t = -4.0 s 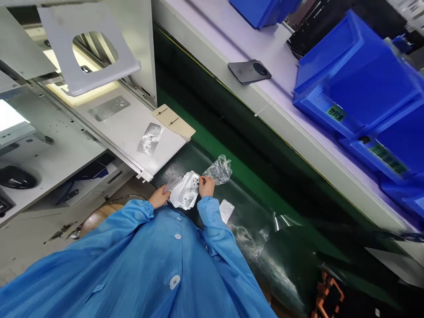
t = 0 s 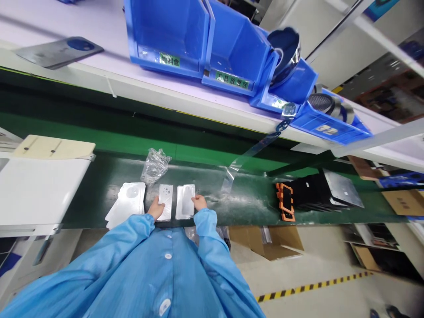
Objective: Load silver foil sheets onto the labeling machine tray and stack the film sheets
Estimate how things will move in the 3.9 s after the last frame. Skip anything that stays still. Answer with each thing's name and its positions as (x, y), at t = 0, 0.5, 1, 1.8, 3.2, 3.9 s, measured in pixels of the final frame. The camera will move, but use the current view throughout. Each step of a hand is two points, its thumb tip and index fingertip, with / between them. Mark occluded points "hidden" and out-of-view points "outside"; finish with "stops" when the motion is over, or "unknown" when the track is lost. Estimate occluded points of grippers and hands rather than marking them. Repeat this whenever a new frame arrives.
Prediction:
silver foil sheet: hidden hidden (166, 234) (74, 249) (13, 185) outside
clear plastic sleeve: (165, 202) (165, 216) (164, 239) (97, 247) outside (63, 255)
white film sheet: hidden hidden hidden hidden (44, 274) (94, 237)

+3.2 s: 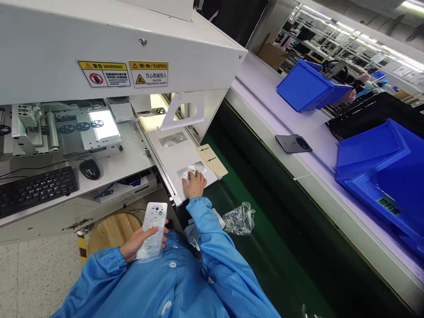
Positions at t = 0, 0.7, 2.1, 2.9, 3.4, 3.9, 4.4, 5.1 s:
silver foil sheet: hidden hidden hidden hidden hidden (225, 286) (225, 276) (194, 180)
clear plastic sleeve: (152, 234) (186, 246) hidden hidden hidden hidden hidden hidden
clear plastic sleeve: hidden hidden hidden (236, 274) (236, 276) (222, 289) (221, 281) (147, 234)
white film sheet: (153, 227) (184, 238) (207, 228) (207, 228) (207, 228) (207, 228) (207, 228) hidden
stack of bagged foil sheets: (235, 286) (235, 286) (237, 283) (244, 287) (243, 288) (242, 271) stops
left hand: (161, 226)/(168, 220) (196, 247)/(200, 248) (237, 293)/(236, 274) (241, 281)/(235, 267) (242, 282)/(235, 266) (229, 291)/(227, 279) (230, 290)/(234, 294) (156, 229)/(164, 226)
right hand: (184, 179)/(189, 172) (204, 219)/(201, 222) unknown

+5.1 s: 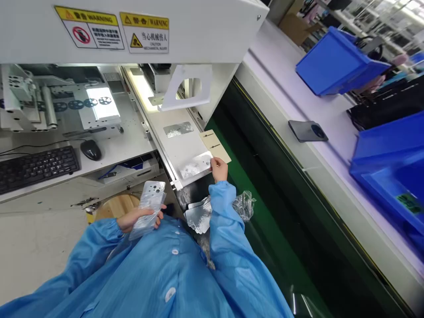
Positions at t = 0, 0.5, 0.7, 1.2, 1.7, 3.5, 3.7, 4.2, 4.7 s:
silver foil sheet: (196, 165) (193, 155) (192, 155) (192, 154) (191, 153) hidden hidden hidden (174, 125)
clear plastic sleeve: (147, 214) (146, 204) (146, 205) (147, 204) (151, 204) outside hidden hidden hidden
clear plastic sleeve: hidden hidden hidden hidden hidden hidden hidden (237, 272) (231, 283)
white film sheet: (149, 207) (148, 200) (148, 201) (148, 201) (152, 200) (205, 213) stops
stack of bagged foil sheets: (237, 253) (237, 253) (237, 253) (237, 253) (237, 253) (229, 257) (227, 258) (237, 263) (230, 260)
left hand: (156, 211)/(164, 208) (153, 204)/(162, 201) (154, 204)/(162, 201) (155, 205)/(164, 201) (158, 207)/(166, 204) (231, 271)/(231, 266) (230, 257)/(228, 243) (239, 269)/(242, 260) (234, 286)/(230, 280)
right hand: (212, 158)/(210, 158) (186, 164)/(190, 158) (185, 163)/(189, 159) (184, 163)/(189, 159) (178, 166)/(181, 161) outside (237, 301)/(239, 301) (245, 274)/(245, 272) (235, 287)/(230, 276)

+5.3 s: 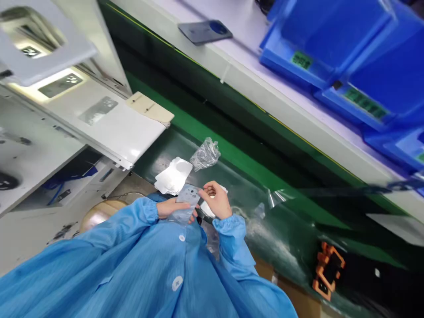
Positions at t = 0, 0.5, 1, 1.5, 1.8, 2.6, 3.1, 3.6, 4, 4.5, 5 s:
silver foil sheet: (186, 202) (134, 137) (130, 131) (123, 125) (123, 124) (118, 121) stops
clear plastic sleeve: (184, 208) (99, 207) (86, 203) (90, 197) (88, 199) (116, 188) (131, 196) (212, 237) hidden hidden hidden
clear plastic sleeve: hidden hidden hidden hidden hidden hidden hidden hidden (217, 200) (200, 193) (205, 191)
white film sheet: hidden (112, 201) (102, 200) (106, 196) (104, 198) (130, 187) (175, 175) stops
left hand: (190, 205)/(197, 207) (107, 196)/(118, 191) (91, 193)/(100, 188) (95, 187)/(108, 183) (94, 189)/(107, 184) (123, 180)/(138, 180) (141, 190)/(147, 196) (207, 211)/(205, 203) (210, 208)/(211, 199) (197, 197)/(199, 190) (202, 194)/(204, 187)
right hand: (200, 192)/(202, 192) (149, 124)/(153, 126) (140, 119)/(144, 121) (120, 135)/(121, 129) (114, 137)/(116, 132) (125, 163)/(128, 167) (183, 163)/(185, 161) (213, 237)/(213, 233) (220, 203)/(225, 203) (216, 200)/(221, 201) (228, 207)/(228, 205)

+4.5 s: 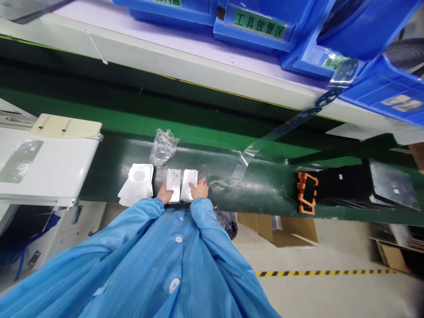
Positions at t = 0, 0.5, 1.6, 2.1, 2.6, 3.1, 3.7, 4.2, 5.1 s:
silver foil sheet: hidden hidden hidden hidden (81, 221) (100, 173) (59, 160) (38, 163) (31, 163)
clear plastic sleeve: (173, 185) (175, 182) (145, 209) (128, 220) (92, 226) (97, 223) (50, 249) (47, 247) (46, 250)
white film sheet: hidden hidden (152, 204) (140, 192) (135, 183) hidden hidden hidden hidden
stack of bagged foil sheets: (189, 185) (197, 185) (184, 178) stops
left hand: (171, 191)/(170, 183) (172, 187)/(173, 179) (151, 209)/(161, 205) (131, 224)/(145, 214) (96, 224)/(114, 208) (102, 221)/(120, 210) (56, 244)/(69, 228) (54, 242)/(67, 227) (52, 246)/(64, 232)
right hand: (192, 184)/(197, 183) (203, 185)/(203, 184) (161, 203)/(163, 198) (143, 168)/(145, 168) (135, 166)/(136, 162) (114, 149)/(116, 151) (58, 137)/(66, 138) (40, 172)/(42, 167) (39, 174)/(39, 168)

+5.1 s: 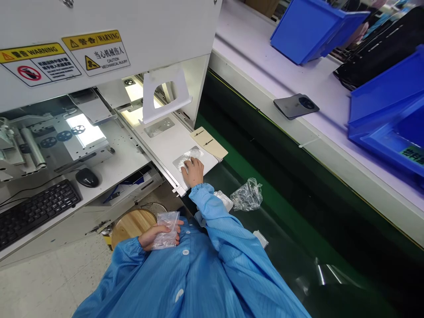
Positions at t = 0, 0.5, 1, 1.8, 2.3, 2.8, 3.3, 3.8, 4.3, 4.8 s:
silver foil sheet: hidden hidden hidden hidden (260, 274) (246, 261) (231, 245) (193, 165) (191, 163) (186, 158)
clear plastic sleeve: (166, 230) (195, 242) outside hidden hidden hidden hidden hidden hidden hidden
clear plastic sleeve: hidden hidden hidden (261, 264) (258, 277) (244, 264) (229, 250) (146, 225) (149, 225) (152, 225)
stack of bagged foil sheets: (260, 238) (260, 238) (260, 256) (249, 243) (247, 238) stops
left hand: (172, 231)/(179, 224) (201, 238)/(206, 235) (260, 264)/(254, 245) (260, 246)/(251, 240) (272, 269)/(264, 263) (259, 262)/(257, 261) (237, 255)/(240, 254) (152, 220)/(157, 214) (158, 218)/(164, 213) (161, 219)/(166, 213)
right hand: (183, 167)/(184, 162) (199, 232)/(194, 223) outside/(250, 309) (272, 266)/(269, 262) (272, 275)/(265, 268) (248, 273)/(240, 263) (245, 236)/(246, 238) (204, 157)/(209, 159) (203, 157)/(207, 155) (183, 178)/(183, 169)

